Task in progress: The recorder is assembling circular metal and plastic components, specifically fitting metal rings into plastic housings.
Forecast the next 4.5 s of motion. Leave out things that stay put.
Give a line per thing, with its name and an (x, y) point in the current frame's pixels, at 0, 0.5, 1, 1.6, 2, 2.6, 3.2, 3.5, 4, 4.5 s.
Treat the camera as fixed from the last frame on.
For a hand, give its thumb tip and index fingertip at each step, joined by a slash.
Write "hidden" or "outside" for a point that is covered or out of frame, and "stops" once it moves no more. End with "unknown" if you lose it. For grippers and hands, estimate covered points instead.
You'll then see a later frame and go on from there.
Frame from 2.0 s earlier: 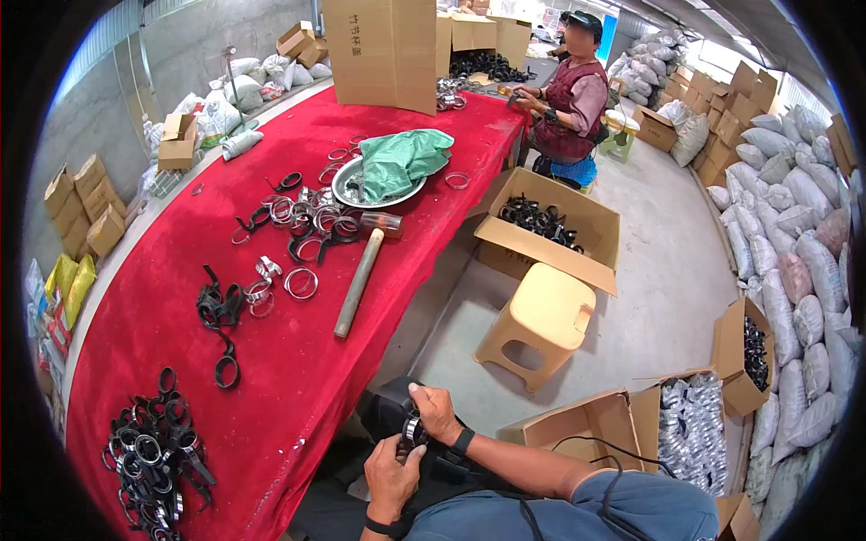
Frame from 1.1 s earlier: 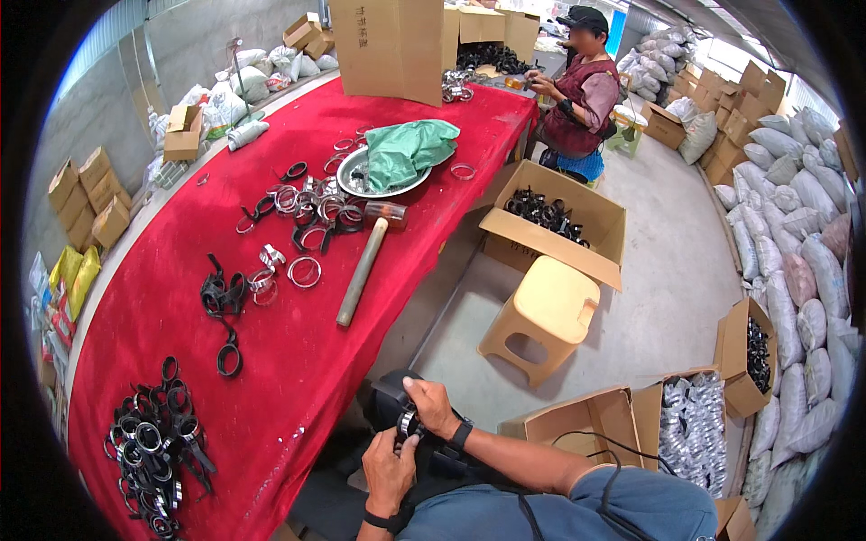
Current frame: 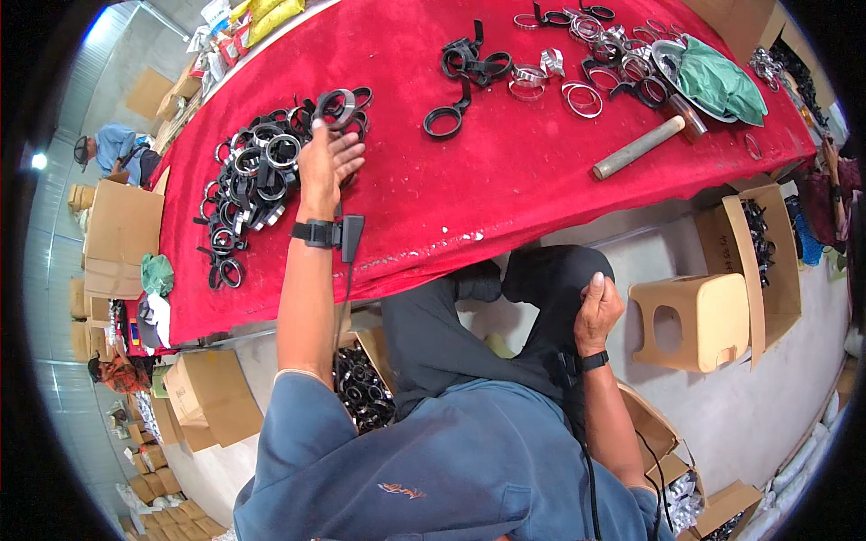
black plastic housing with fitted metal ring: (337, 108) (359, 98) stops
black plastic housing with handle: (442, 122) (445, 114) (444, 165) (461, 186) (465, 238) (502, 275) (502, 280) (495, 278) (526, 310) (544, 300)
shiny metal ring: (583, 101) (583, 101) (582, 100) (582, 191) (572, 245) (528, 278) (518, 284) (509, 280) (530, 319) (540, 308)
left hand: (320, 121)/(343, 129) (454, 125)/(430, 92) (452, 184)/(429, 146) (462, 190)/(463, 163) (434, 222)/(472, 192) (503, 297)/(498, 231) (506, 312)/(509, 244) (500, 307)/(502, 240) (518, 337)/(532, 289) (520, 268)/(505, 288)
right hand: (599, 274)/(590, 296) (587, 239)/(593, 259) (578, 113)/(583, 84) (636, 193)/(576, 139) (625, 246)/(573, 198) (523, 308)/(543, 241) (515, 318)/(531, 254) (503, 319)/(520, 252) (564, 248)/(547, 280) (586, 244)/(560, 276)

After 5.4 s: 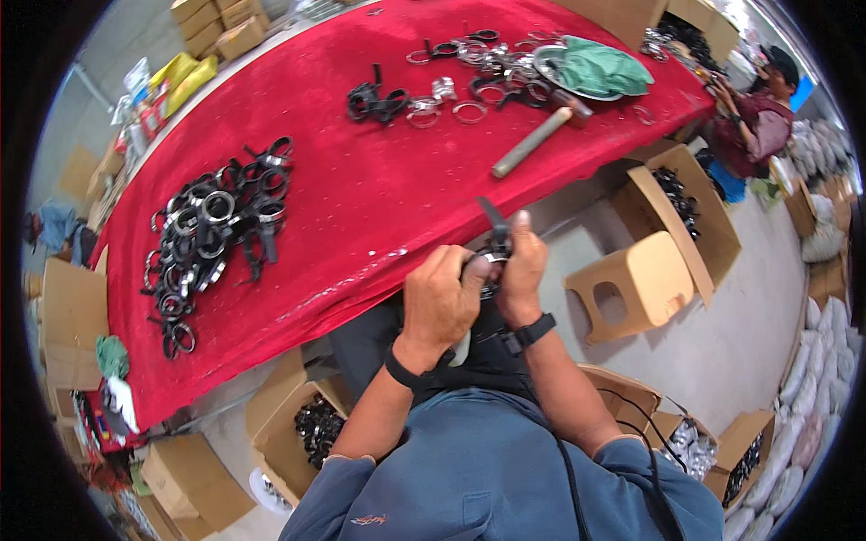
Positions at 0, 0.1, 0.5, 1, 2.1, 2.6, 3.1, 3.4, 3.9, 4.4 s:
black plastic housing with handle: (492, 262) (482, 269) (284, 182) hidden (298, 177) stops
shiny metal ring: (489, 268) (478, 271) (288, 187) hidden (293, 179) stops
shiny metal ring: hidden hidden hidden hidden (419, 137) (433, 229) (377, 226) (443, 228) (515, 276) (528, 281)
shiny metal ring: hidden hidden hidden hidden (420, 129) (442, 226) (460, 131) stops
left hand: (485, 257)/(472, 264) (475, 276)/(464, 264) (294, 195)/(281, 183) (397, 110)/(400, 96) (407, 140)/(421, 151) (427, 229)/(436, 241) (347, 216)/(367, 221) (418, 214)/(428, 231) (400, 109)/(412, 84) (385, 80)/(369, 59)
right hand: (527, 212)/(506, 248) (522, 212)/(499, 248) (519, 250)/(498, 272) (482, 268)/(493, 277) (487, 262)/(496, 269) (447, 247)/(451, 240) (439, 188)/(449, 157) (442, 253)/(443, 193) (522, 282)/(515, 258) (534, 289)/(527, 262)

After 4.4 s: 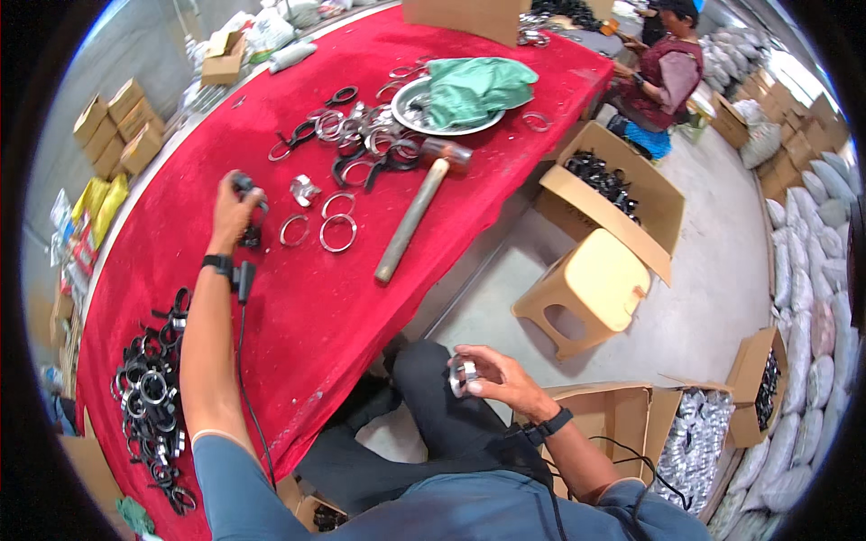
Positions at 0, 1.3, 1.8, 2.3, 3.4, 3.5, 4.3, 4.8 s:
black plastic housing with handle: (245, 187) (350, 378) (364, 415) (400, 460) (409, 455) (406, 452) (429, 433) (429, 434)
shiny metal ring: (463, 376) (495, 367) (448, 382) (445, 393) (482, 414) (474, 419) (445, 429) (447, 430)
left hand: (260, 190)/(240, 169) (339, 415)/(329, 349) (347, 456)/(341, 386) (355, 518)/(398, 428) (404, 512)/(375, 433) (402, 507)/(373, 429) (421, 478)/(389, 428) (412, 474)/(396, 433)
right hand: (469, 388)/(458, 351) (545, 378)/(490, 331) (482, 417)/(433, 355) (468, 423)/(433, 367) (503, 478)/(458, 396) (494, 483)/(448, 395) (433, 485)/(411, 426) (431, 482)/(412, 429)

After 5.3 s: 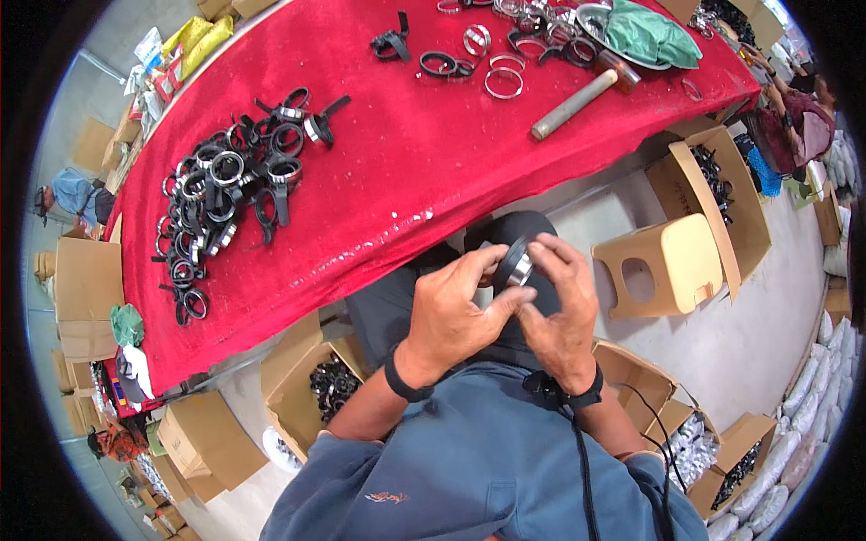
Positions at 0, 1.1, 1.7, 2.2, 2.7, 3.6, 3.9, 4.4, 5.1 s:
black plastic housing with handle: (509, 268) (534, 282) (480, 218) (355, 117) stops
shiny metal ring: (521, 270) (538, 281) (476, 200) (359, 117) stops
black plastic housing with handle: (437, 64) (437, 64) (437, 64) (437, 64) (428, 56) (363, 185) (355, 219) (385, 264) (423, 285)
shiny metal ring: (503, 84) (503, 84) (503, 84) (503, 84) (503, 84) (499, 128) (488, 174) (511, 244) (537, 248)
left hand: (524, 292)/(506, 246) (534, 250)/(512, 275) (480, 208)/(474, 185) (357, 66)/(349, 49) (437, 74)/(421, 41) (327, 174)/(382, 153) (318, 205)/(374, 177) (354, 260)/(391, 197) (449, 312)/(422, 218)
right hand: (515, 294)/(535, 245) (555, 226)/(549, 258) (567, 194)/(528, 219) (557, 242)/(542, 263) (527, 149)/(538, 133) (547, 95)/(474, 82) (563, 155)/(468, 109) (603, 244)/(538, 173) (608, 209)/(531, 177)

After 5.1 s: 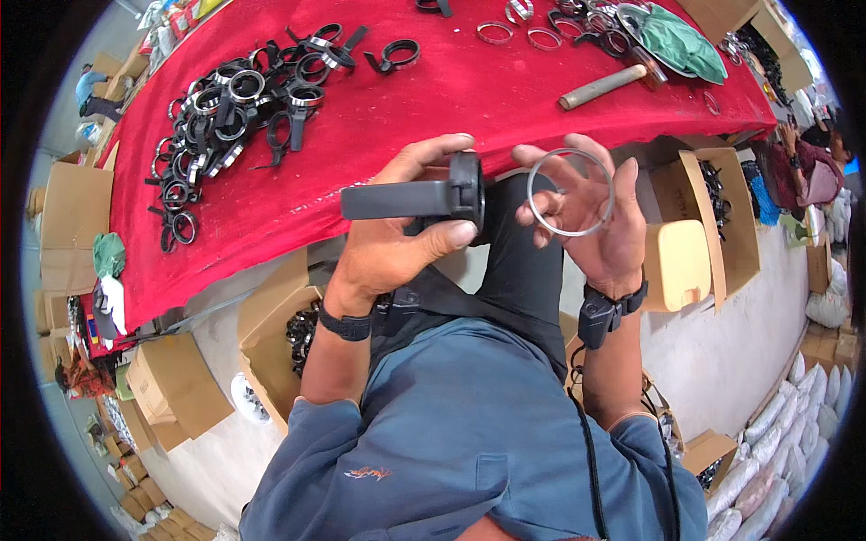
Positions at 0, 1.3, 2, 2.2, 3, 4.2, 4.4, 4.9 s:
black plastic housing with handle: (465, 197) (505, 213) (515, 203) (523, 193) (538, 196) (372, 13) (341, 21) hidden
shiny metal ring: (570, 192) (530, 217) (529, 209) (538, 198) (539, 208) (354, 34) (338, 23) hidden
left hand: (479, 236)/(464, 143) (504, 253)/(504, 172) (519, 248)/(514, 161) (533, 242)/(523, 168) (532, 186)/(502, 202) (379, 28)/(365, 21) (346, 20)/(325, 19) (416, 2)/outside
right hand: (639, 169)/(573, 127) (514, 264)/(534, 179) (507, 254)/(531, 177) (512, 243)/(544, 174) (591, 151)/(558, 192) (607, 182)/(569, 188) (590, 204)/(560, 215) (534, 214)/(536, 225)

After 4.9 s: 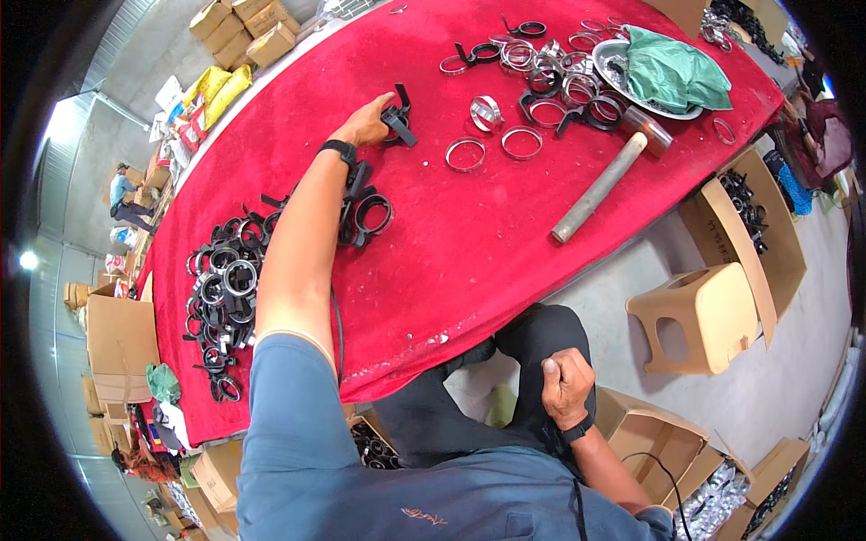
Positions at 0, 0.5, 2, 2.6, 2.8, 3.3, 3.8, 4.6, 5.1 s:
black plastic housing with handle: (395, 123) (338, 124) (460, 479) (454, 498) (451, 468) (441, 456) (435, 436) (458, 422) (467, 426)
shiny metal ring: (465, 156) (465, 156) (457, 267) (583, 335) (593, 345) (543, 381) (541, 380) (471, 428) (480, 432)
left hand: (382, 125)/(390, 92) (343, 132)/(345, 113) (465, 501)/(479, 478) (442, 517)/(474, 477) (430, 489)/(462, 422) (419, 492)/(432, 394) (421, 478)/(414, 378) (465, 462)/(442, 395) (468, 472)/(452, 400)
right hand: (546, 359)/(551, 365) (490, 228)/(494, 204) (454, 283)/(446, 234) (632, 351)/(587, 294) (652, 352)/(586, 310) (598, 374)/(517, 354) (588, 386)/(516, 356) (473, 467)/(453, 424) (473, 470)/(464, 418)

